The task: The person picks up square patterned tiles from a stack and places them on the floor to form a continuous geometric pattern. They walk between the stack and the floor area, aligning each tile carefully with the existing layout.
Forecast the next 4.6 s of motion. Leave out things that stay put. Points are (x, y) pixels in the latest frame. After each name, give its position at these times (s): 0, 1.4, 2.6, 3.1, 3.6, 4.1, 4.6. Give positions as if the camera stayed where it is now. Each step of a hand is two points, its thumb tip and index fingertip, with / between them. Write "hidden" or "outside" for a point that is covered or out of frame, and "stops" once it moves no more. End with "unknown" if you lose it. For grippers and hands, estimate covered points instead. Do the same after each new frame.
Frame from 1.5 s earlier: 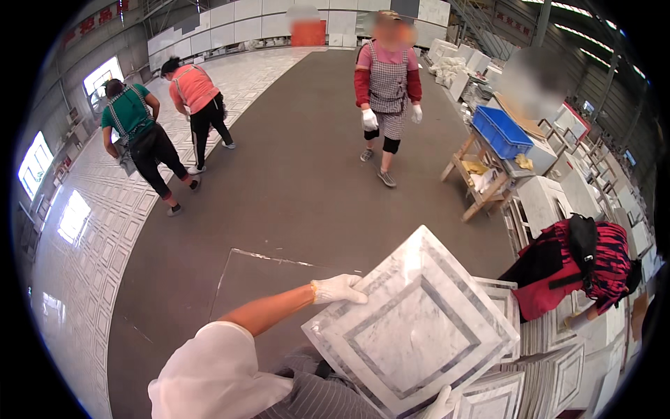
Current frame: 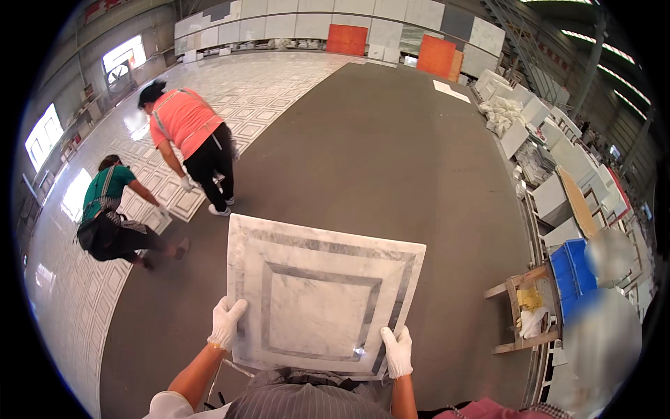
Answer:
square white marble tile with grey concentric square pattern: (319, 308) (409, 98) (422, 66) (429, 61) (434, 58) (433, 52) (433, 51)
left hand: (245, 301)/(244, 303) (383, 89)/(380, 93) (406, 61)/(405, 63) (415, 56)/(415, 58) (423, 54)/(422, 56) (425, 50)/(424, 53) (425, 48)/(425, 49)
right hand: (385, 329)/(389, 325) (434, 108)/(434, 110) (438, 71)/(438, 73) (442, 66)/(442, 67) (445, 63)/(445, 64) (443, 53)/(443, 55) (442, 55)/(443, 56)

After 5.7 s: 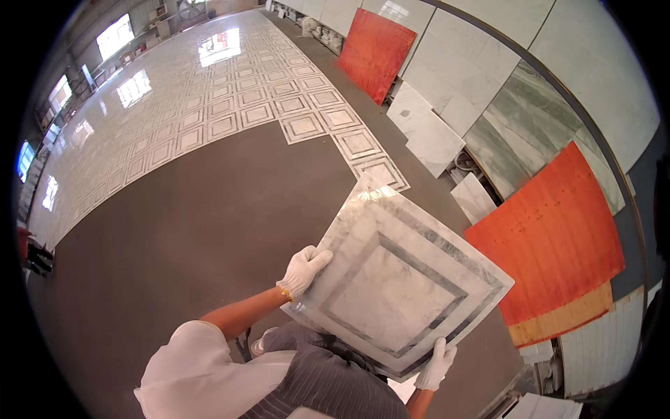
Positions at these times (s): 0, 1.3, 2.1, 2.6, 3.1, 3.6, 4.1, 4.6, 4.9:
square white marble tile with grey concentric square pattern: (389, 292) (468, 201) (414, 225) (404, 224) stops
left hand: (330, 254)/(321, 265) (443, 208)/(441, 219) (390, 233)/(389, 241) (382, 231)/(381, 238) (380, 231)/(379, 238) (379, 231)/(377, 239) (380, 231)/(377, 240) (381, 223)/(377, 226) (385, 228)/(374, 228)
right hand: (442, 340)/(441, 341) (490, 192)/(489, 196) (434, 216)/(436, 218) (424, 216)/(426, 217) (422, 215)/(424, 216) (422, 211)/(427, 214) stops

